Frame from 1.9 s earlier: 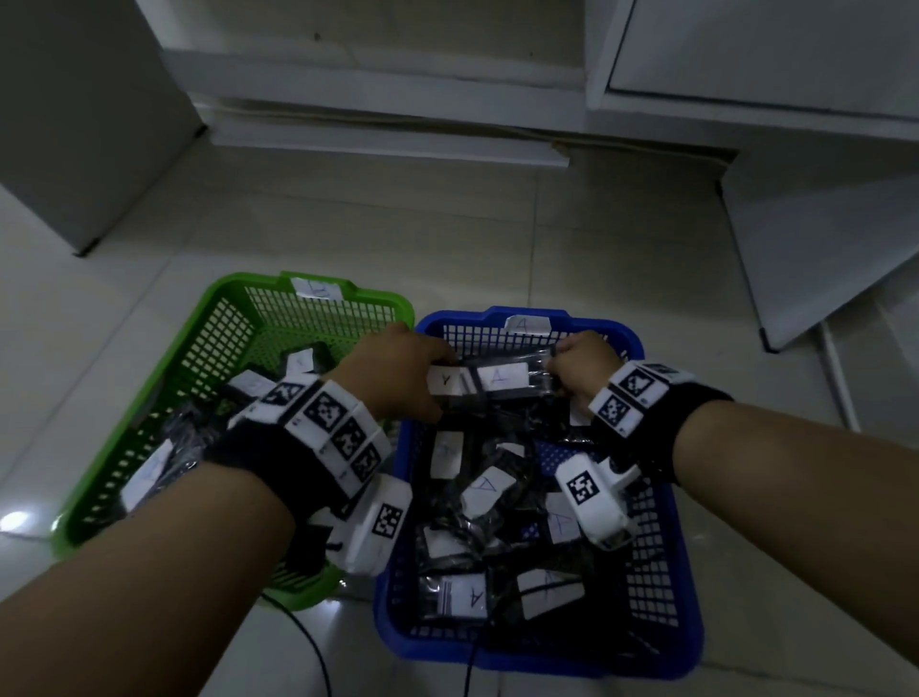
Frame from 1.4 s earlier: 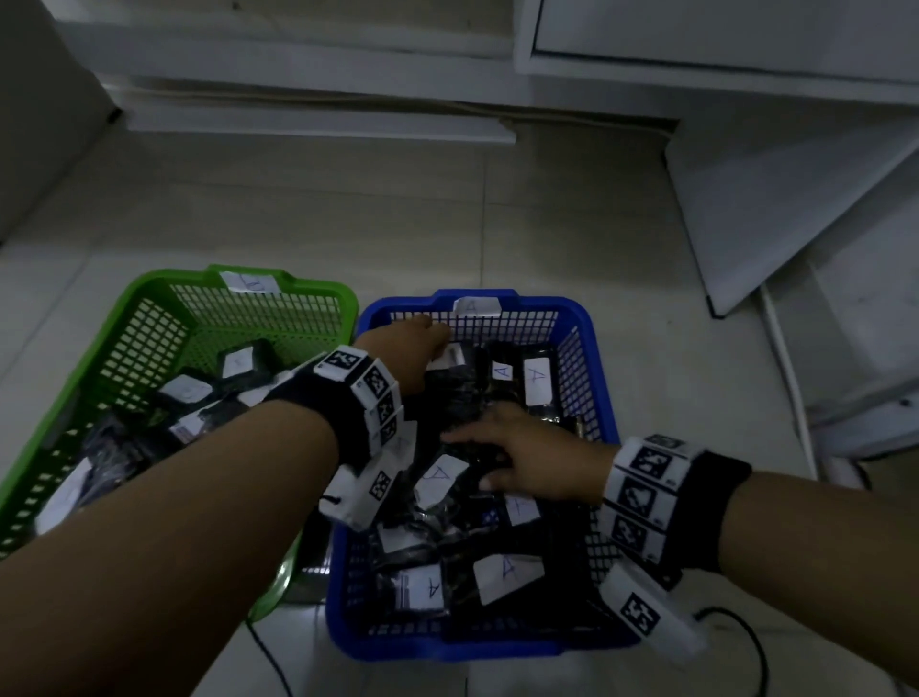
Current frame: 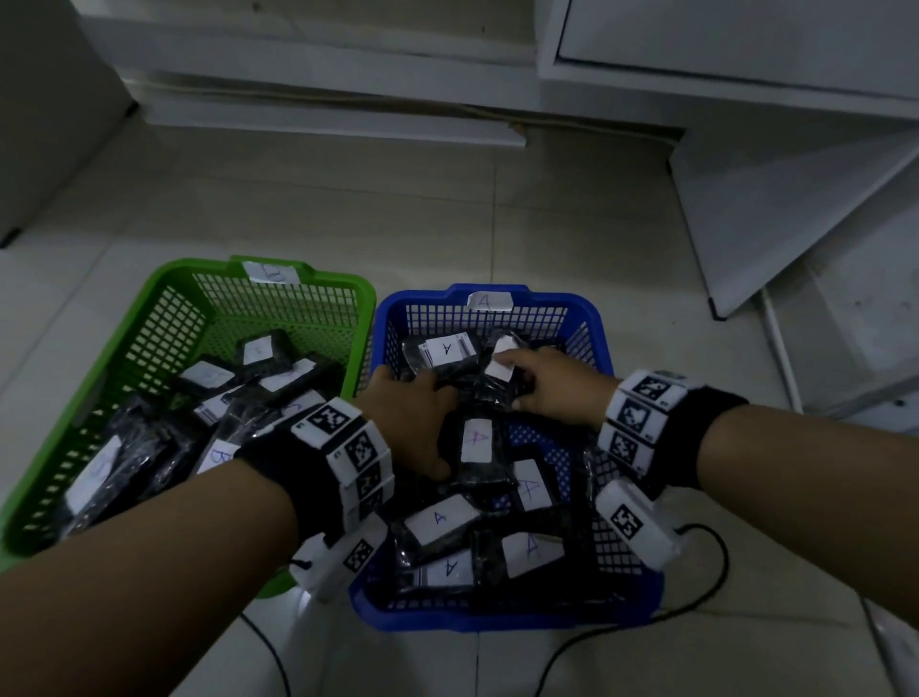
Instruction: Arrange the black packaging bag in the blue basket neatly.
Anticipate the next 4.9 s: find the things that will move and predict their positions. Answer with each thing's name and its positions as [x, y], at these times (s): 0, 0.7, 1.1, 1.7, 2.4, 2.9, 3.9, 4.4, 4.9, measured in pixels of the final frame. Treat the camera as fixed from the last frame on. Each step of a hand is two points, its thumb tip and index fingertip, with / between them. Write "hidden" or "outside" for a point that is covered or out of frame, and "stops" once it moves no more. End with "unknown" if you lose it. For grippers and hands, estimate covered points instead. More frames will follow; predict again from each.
black bag with pink A label: [477, 443] [477, 443] [477, 443] [477, 443] [456, 434] [470, 338] [445, 338] stops
black bag with A label: [445, 354] [461, 366] [463, 348] [449, 352] [455, 348] hidden hidden hidden hidden
black bag with A label: hidden hidden hidden hidden hidden [460, 467] [466, 472] [462, 434] [447, 435]
black bag with A label: [415, 447] [415, 447] [415, 447] [415, 447] [415, 447] [415, 447] [417, 452] [444, 397] [443, 399]
left hand: [450, 479]/[451, 403] [458, 411]/[459, 348] [455, 369]/[453, 332] [488, 415]/[513, 412] [425, 383]/[442, 378] [414, 384]/[420, 377] [411, 447]/[479, 429] [436, 380]/[446, 348] [421, 379]/[449, 354]
right hand: [511, 407]/[501, 360] [567, 434]/[572, 422] [558, 334]/[559, 316] [566, 444]/[548, 451] [474, 460]/[487, 457] [506, 328]/[496, 302] [474, 462]/[474, 452] [488, 452]/[495, 433] [481, 450]/[483, 440]

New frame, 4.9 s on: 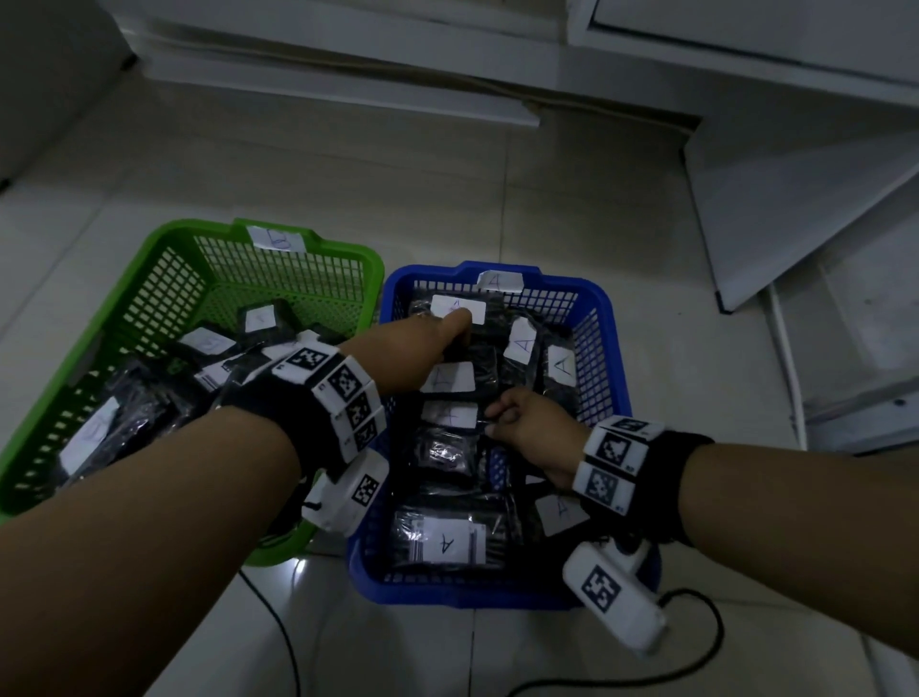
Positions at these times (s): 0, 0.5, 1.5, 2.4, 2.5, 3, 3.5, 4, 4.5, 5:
black bag with pink A label: [459, 310] [459, 310] [459, 310] [463, 313] [466, 311] [459, 285] [440, 310] [464, 358] [452, 383] [448, 389]
black bag with A label: [452, 414] [448, 412] [448, 412] [435, 406] [438, 403] [451, 390] [448, 402] [448, 402] [446, 408] [444, 413]
left hand: [429, 356]/[458, 332] [434, 352]/[462, 340] [434, 399]/[449, 377] [425, 338]/[440, 331] [430, 335]/[441, 317] [422, 288]/[431, 271] [403, 297]/[417, 276] [425, 350]/[445, 326] [416, 397]/[426, 377] [417, 395]/[442, 359]
right hand: [485, 431]/[488, 420] [457, 459]/[475, 429] [472, 456]/[452, 459] [490, 432]/[459, 415] [487, 419]/[459, 400] [478, 391]/[459, 366] [505, 382]/[469, 358] [517, 353]/[497, 338] [491, 404]/[476, 382] [494, 432]/[465, 435]

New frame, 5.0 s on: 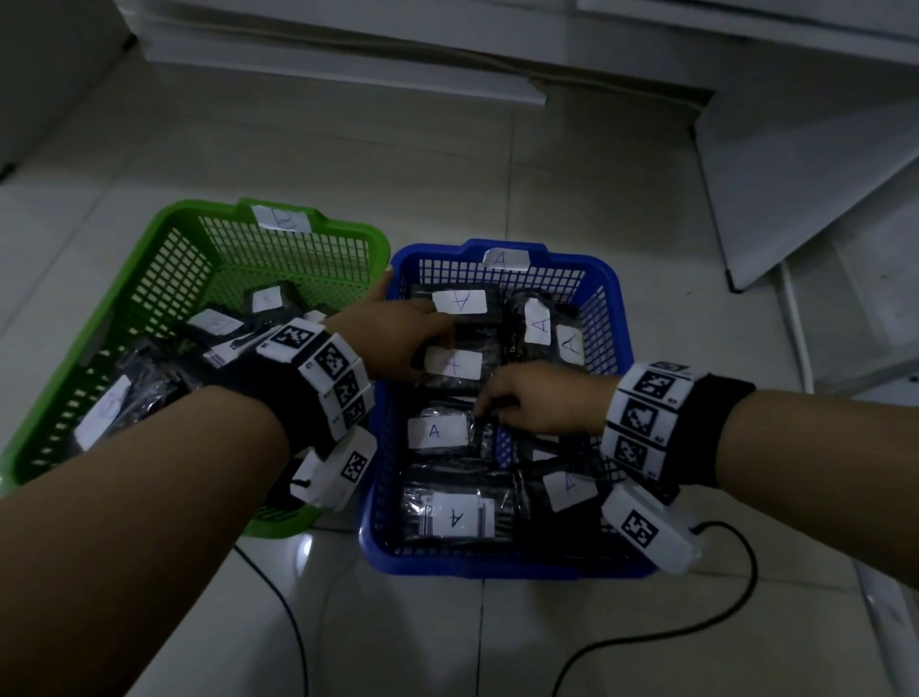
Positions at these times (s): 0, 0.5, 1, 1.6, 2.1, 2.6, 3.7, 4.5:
black bag with striped A label: [457, 514] [457, 514] [457, 514] [457, 514] [462, 517] [463, 423] [452, 422] [452, 422]
black bag with A label: [567, 490] [567, 490] [567, 490] [567, 490] [561, 496] [561, 404] [544, 415] [562, 373]
left hand: [424, 373]/[449, 337] [420, 369]/[432, 361] [421, 369]/[432, 365] [421, 353]/[428, 351] [449, 516]/[458, 471] [436, 431]/[449, 387] [431, 396]/[449, 375] [433, 402]/[450, 385]
right hand: [502, 409]/[473, 413] [501, 417]/[463, 398] [494, 435]/[477, 415] [494, 390]/[464, 365] [564, 521]/[530, 448] [562, 427]/[548, 387] [536, 426]/[542, 437] [572, 385]/[577, 383]

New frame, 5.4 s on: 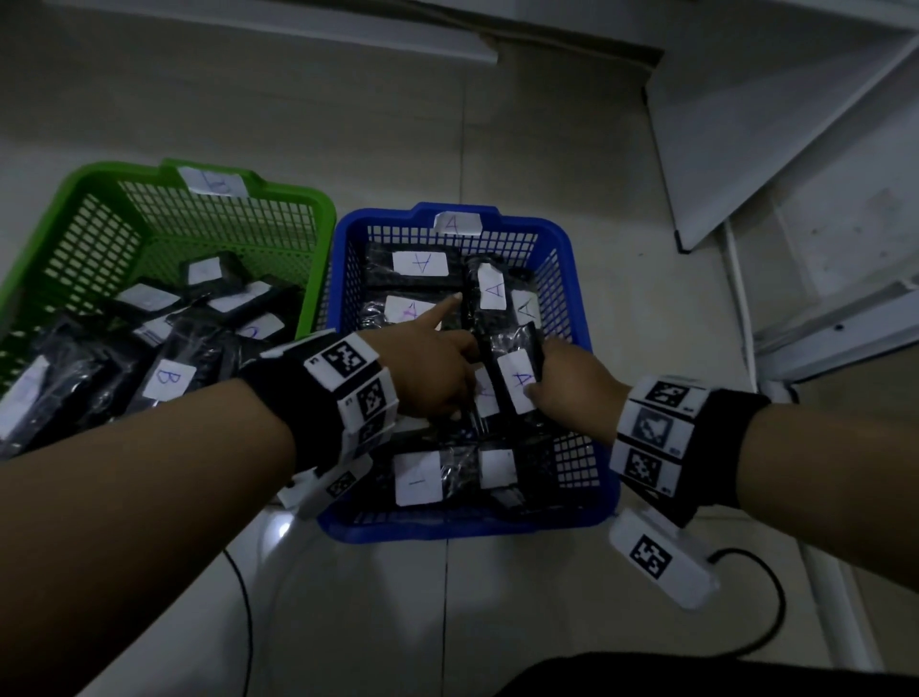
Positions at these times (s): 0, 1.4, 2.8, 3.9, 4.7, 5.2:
black bag with A label: [518, 377] [500, 417] [526, 388] [514, 403] stops
black bag with A label: [484, 392] hidden [480, 395] [452, 411] stops
small black bag with striped A label: [501, 469] [501, 469] [501, 469] hidden [501, 439] [500, 468]
left hand: [459, 413]/[467, 408] [443, 387]/[469, 363] [441, 408]/[475, 390] [369, 372]/[394, 354] [375, 437]/[377, 417] [377, 425]/[383, 414]
right hand: [525, 381]/[537, 367] [508, 419]/[528, 426] [549, 388]/[548, 359] [460, 471]/[456, 459] [519, 426]/[510, 414] [527, 462]/[526, 437]

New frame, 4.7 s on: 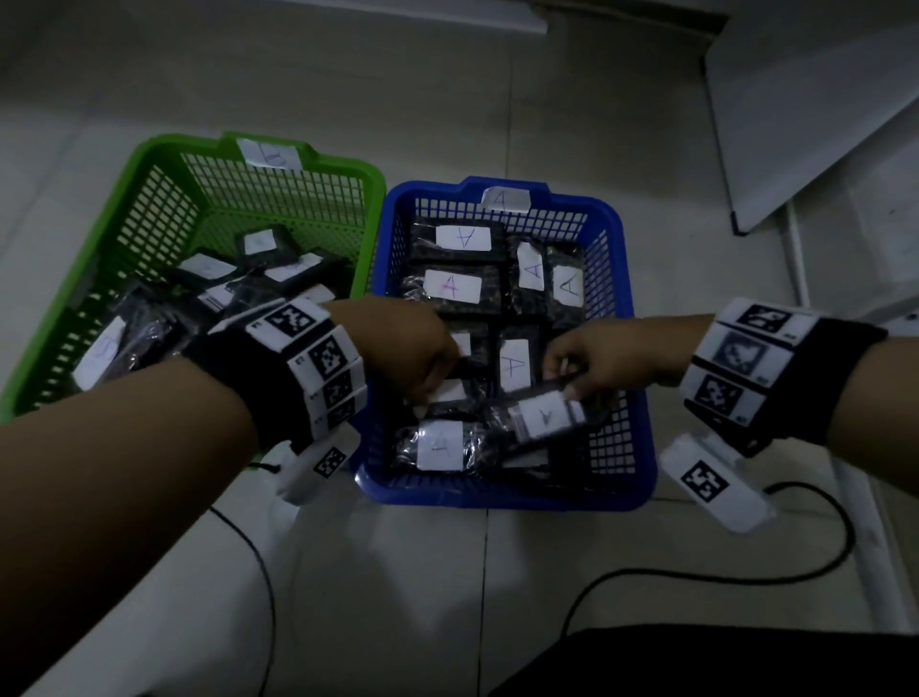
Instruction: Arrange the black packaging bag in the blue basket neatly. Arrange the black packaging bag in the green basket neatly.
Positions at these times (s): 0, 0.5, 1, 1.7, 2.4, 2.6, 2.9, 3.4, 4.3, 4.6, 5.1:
small black bag with striped A label: [544, 417] [541, 445] [527, 446] [547, 448] stops
black bag with A label: hidden [467, 384] [471, 386] [471, 353] [446, 376] stops
small black bag with B label: [263, 243] [263, 243] [263, 243] [263, 243] [263, 243] [263, 243] [263, 243] [263, 243] [229, 210] [210, 173] [236, 204]
black bag with B label: [294, 269] [294, 269] [294, 269] [294, 269] [294, 269] [294, 269] [294, 269] [294, 269] [302, 271] [262, 220] hidden
left hand: [422, 408]/[424, 389] [422, 397]/[427, 387] [432, 411]/[454, 427] [425, 314]/[437, 311] [431, 348]/[458, 333] [427, 307]/[446, 288] [399, 324]/[433, 293] [179, 217]/[222, 198] [210, 238]/[235, 196] [210, 219]/[205, 161] [220, 220]/[217, 194]
right hand: [565, 403]/[555, 391] [571, 440]/[570, 415] [551, 481]/[537, 458] [495, 355]/[492, 326] [512, 365]/[511, 337] [497, 312]/[471, 278] [496, 333]/[463, 284] [355, 283]/[322, 228] [316, 286]/[291, 253] [264, 243]/[271, 197] [268, 251]/[280, 243]

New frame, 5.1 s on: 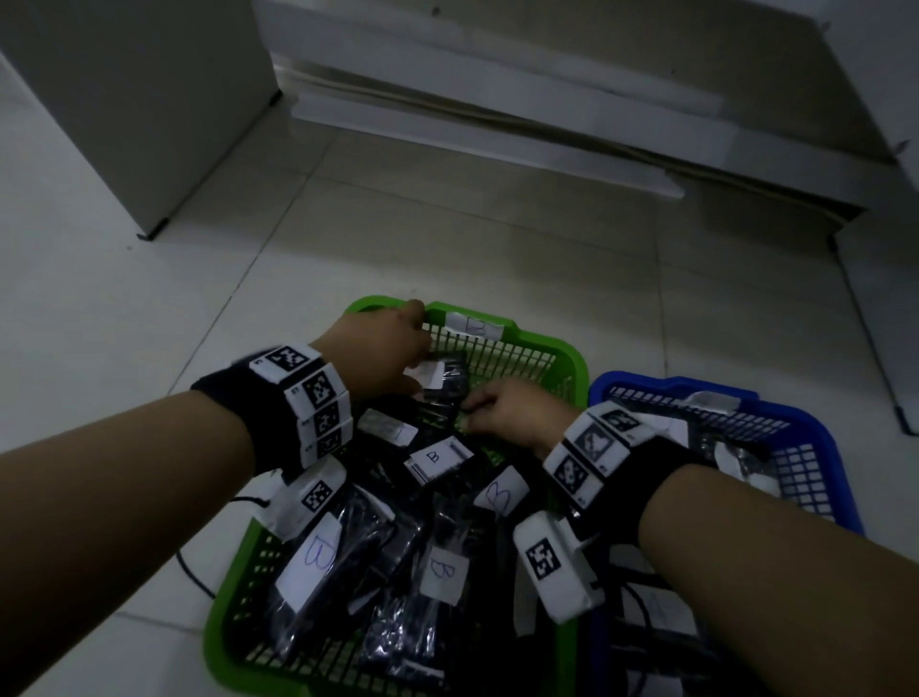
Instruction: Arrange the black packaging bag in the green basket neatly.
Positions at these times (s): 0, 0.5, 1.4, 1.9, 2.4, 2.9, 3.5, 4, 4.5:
black bag with B label: [388, 428] [388, 428] [407, 436] [407, 441] [418, 423] [425, 380] [403, 365] [403, 365] hidden
black bag with striped B label: [438, 460] [501, 393] [486, 400] [501, 407] [501, 407] hidden hidden hidden hidden
black bag with B label: [501, 493] [501, 493] [501, 493] [503, 489] [491, 381] [473, 379] [500, 391] [489, 375] [487, 376]
left hand: [418, 392]/[413, 361] [402, 400]/[417, 373] [409, 433]/[428, 419] [415, 447]/[422, 413] [389, 442]/[404, 417] [404, 362]/[419, 347] [382, 467]/[410, 452] [374, 464]/[389, 462] [396, 335]/[404, 313]
right hand: [460, 428]/[461, 410] [530, 372]/[525, 359] [500, 429]/[490, 420] [525, 507]/[501, 452] [527, 371]/[523, 369] [501, 401]/[480, 388] [483, 504]/[484, 459] [525, 395]/[537, 356] [509, 396]/[492, 384]

